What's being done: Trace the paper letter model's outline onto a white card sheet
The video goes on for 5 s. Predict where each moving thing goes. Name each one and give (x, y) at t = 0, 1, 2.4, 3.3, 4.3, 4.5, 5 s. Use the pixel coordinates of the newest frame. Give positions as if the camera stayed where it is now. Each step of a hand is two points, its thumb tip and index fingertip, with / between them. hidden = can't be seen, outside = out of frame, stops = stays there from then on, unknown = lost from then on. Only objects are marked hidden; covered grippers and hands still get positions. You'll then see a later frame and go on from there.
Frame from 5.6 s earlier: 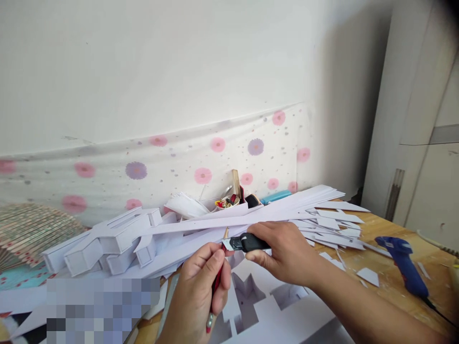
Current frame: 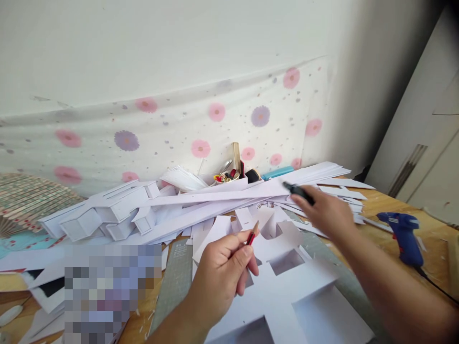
red pencil: (250, 241) (243, 237) stops
black utility knife: (300, 192) (271, 237) (273, 224) (270, 234) (271, 234) (273, 234) (274, 225)
left hand: (251, 243)/(258, 233) (247, 239)/(254, 235) (244, 234)/(250, 245) (244, 236)/(248, 234) (241, 236)/(246, 238) (243, 240)/(247, 248) (245, 241)/(244, 235)
right hand: (291, 198)/(297, 197) (267, 249)/(266, 235) (266, 235)/(269, 221) (266, 247)/(266, 235) (266, 246)/(268, 233) (267, 243)/(268, 228) (271, 233)/(272, 220)

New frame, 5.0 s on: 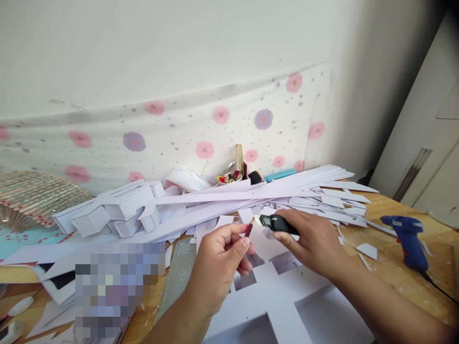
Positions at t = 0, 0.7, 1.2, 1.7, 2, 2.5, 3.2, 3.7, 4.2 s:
black utility knife: (278, 224) (311, 188) (276, 231) (273, 230) (311, 193) (272, 234) (278, 225) (272, 236) (285, 211)
left hand: (250, 237)/(249, 232) (254, 244)/(255, 247) (248, 234)/(248, 237) (249, 236)/(250, 236) (252, 245)/(252, 244) (244, 231)/(246, 240) (244, 231)/(248, 236) (247, 232)/(248, 243) (249, 240)/(249, 255)
right hand: (275, 231)/(275, 219) (303, 194)/(307, 195) (271, 242)/(270, 229) (268, 238)/(271, 226) (303, 193)/(306, 194) (268, 245)/(268, 232) (273, 233)/(271, 221) (268, 248)/(266, 233) (282, 213)/(283, 207)

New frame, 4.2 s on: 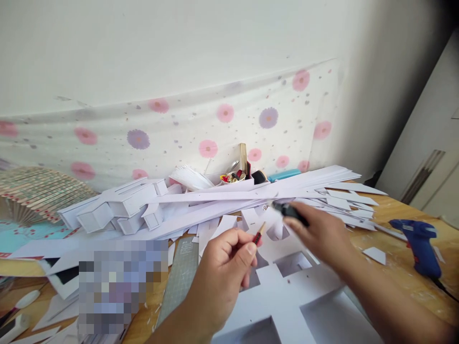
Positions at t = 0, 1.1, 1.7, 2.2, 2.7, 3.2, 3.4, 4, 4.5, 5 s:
red pencil: (255, 240) (253, 238) (249, 236) (248, 231) (249, 234) stops
black utility knife: (290, 211) (316, 193) (277, 236) (298, 207) (277, 236) (277, 237) (280, 233) (277, 237) (276, 239) (293, 220)
left hand: (254, 241)/(254, 257) (255, 244)/(253, 253) (252, 236)/(252, 248) (248, 232)/(249, 243) (249, 231)/(250, 248) (251, 233)/(252, 253) (252, 233)/(251, 254) (249, 232)/(251, 244) (251, 233)/(250, 251) (251, 235)/(249, 243)
right hand: (288, 214)/(288, 207) (306, 197)/(310, 198) (273, 250)/(272, 236) (294, 210)/(294, 203) (272, 247)/(270, 231) (273, 252)/(272, 233) (276, 240)/(276, 226) (273, 250)/(271, 234) (272, 253)/(272, 237) (289, 225)/(288, 212)

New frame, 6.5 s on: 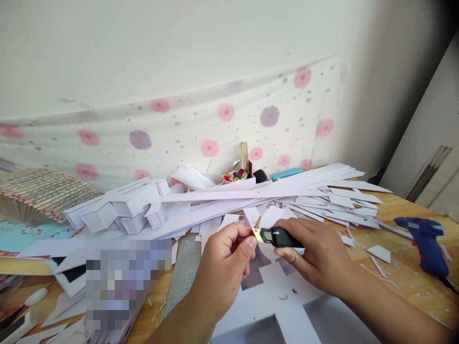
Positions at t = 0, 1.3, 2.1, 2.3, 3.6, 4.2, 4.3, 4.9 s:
black utility knife: (279, 237) (280, 237) (279, 237) (280, 238) (312, 200) (280, 234) (281, 233) (278, 236)
right hand: (276, 250)/(275, 236) (276, 252)/(275, 235) (275, 249)/(274, 234) (275, 251)/(275, 235) (301, 203)/(305, 197) (274, 248)/(276, 233) (276, 243)/(277, 228) (274, 248)/(274, 234)

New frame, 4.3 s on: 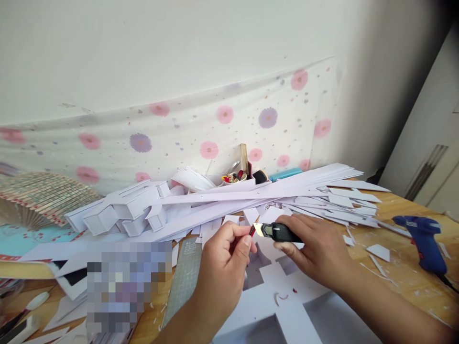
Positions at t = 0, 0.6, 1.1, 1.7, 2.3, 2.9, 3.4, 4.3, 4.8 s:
black utility knife: (280, 232) (277, 236) (308, 202) (276, 235) (277, 234) (316, 195) (276, 235) (278, 235) (312, 197)
right hand: (275, 242)/(276, 228) (273, 247)/(274, 234) (297, 208)/(300, 201) (271, 249)/(273, 234) (272, 245)/(274, 231) (303, 201)/(309, 196) (273, 246)/(274, 232) (274, 248)/(275, 232) (300, 205)/(304, 198)

